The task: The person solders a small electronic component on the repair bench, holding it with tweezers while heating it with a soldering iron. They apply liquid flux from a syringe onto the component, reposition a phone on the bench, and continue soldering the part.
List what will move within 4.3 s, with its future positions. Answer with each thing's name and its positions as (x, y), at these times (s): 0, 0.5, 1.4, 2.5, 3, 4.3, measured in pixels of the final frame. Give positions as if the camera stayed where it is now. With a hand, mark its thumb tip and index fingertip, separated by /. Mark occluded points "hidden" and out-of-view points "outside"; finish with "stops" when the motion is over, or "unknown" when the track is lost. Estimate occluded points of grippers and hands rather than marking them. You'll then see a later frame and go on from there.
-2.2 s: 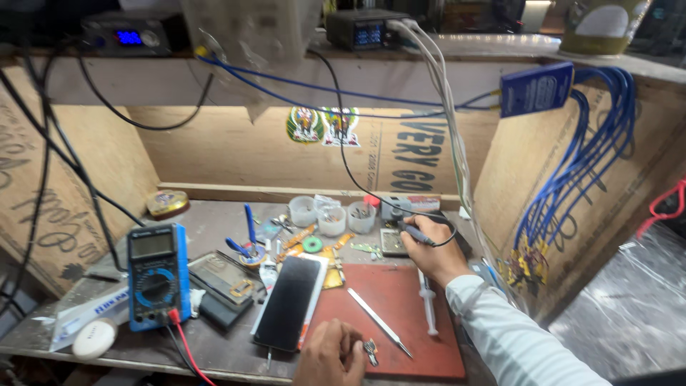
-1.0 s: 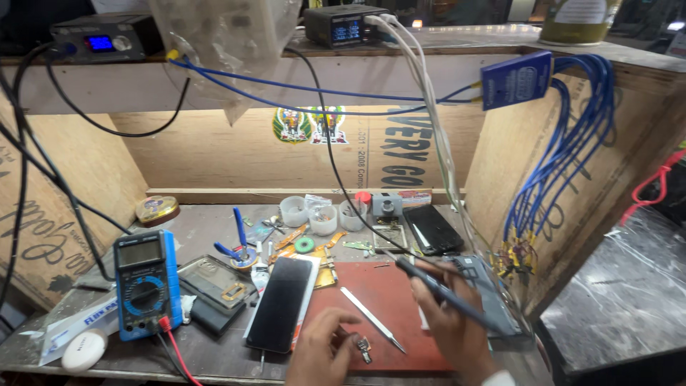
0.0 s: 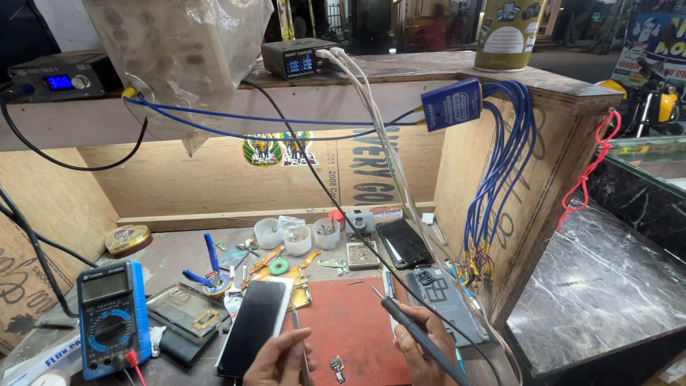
grey soldering iron: (420, 337) (420, 338) outside outside stops
metal tweezers: (300, 345) (299, 355) (296, 374) (296, 380) stops
left hand: (300, 345)/(305, 335) (328, 360)/(329, 352) (308, 372)/(311, 369) (311, 377)/(312, 377) stops
right hand: (400, 328)/(404, 308) (399, 329)/(400, 312) (382, 381)/(388, 368) outside stops

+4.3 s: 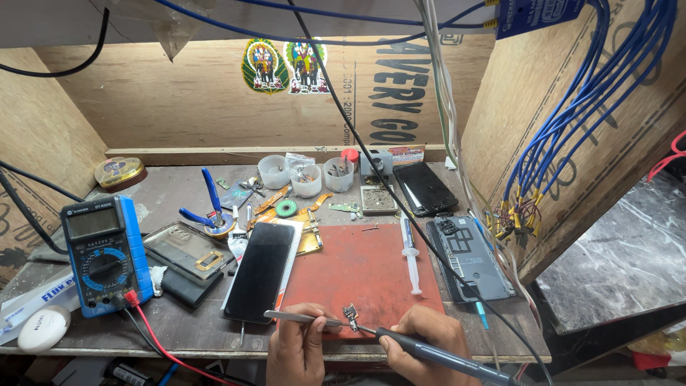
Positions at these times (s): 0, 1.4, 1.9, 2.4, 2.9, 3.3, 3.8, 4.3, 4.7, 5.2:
grey soldering iron: (437, 355) (435, 354) (431, 353) (430, 343) (423, 336) (415, 339) (419, 340) stops
metal tweezers: (303, 318) (302, 319) (301, 320) (300, 307) (292, 298) (279, 297) (283, 299) (290, 299) stops
left hand: (319, 316)/(319, 316) (317, 317)/(318, 316) (316, 316)/(317, 316) (314, 308)/(314, 306) (308, 298)/(305, 298) (298, 295)/(298, 295) (301, 298)/(301, 298) (308, 298)/(304, 299) stops
right hand: (390, 339)/(404, 337) (387, 337)/(402, 338) (385, 336)/(403, 339) (379, 328)/(395, 330) (373, 324)/(390, 326) stops

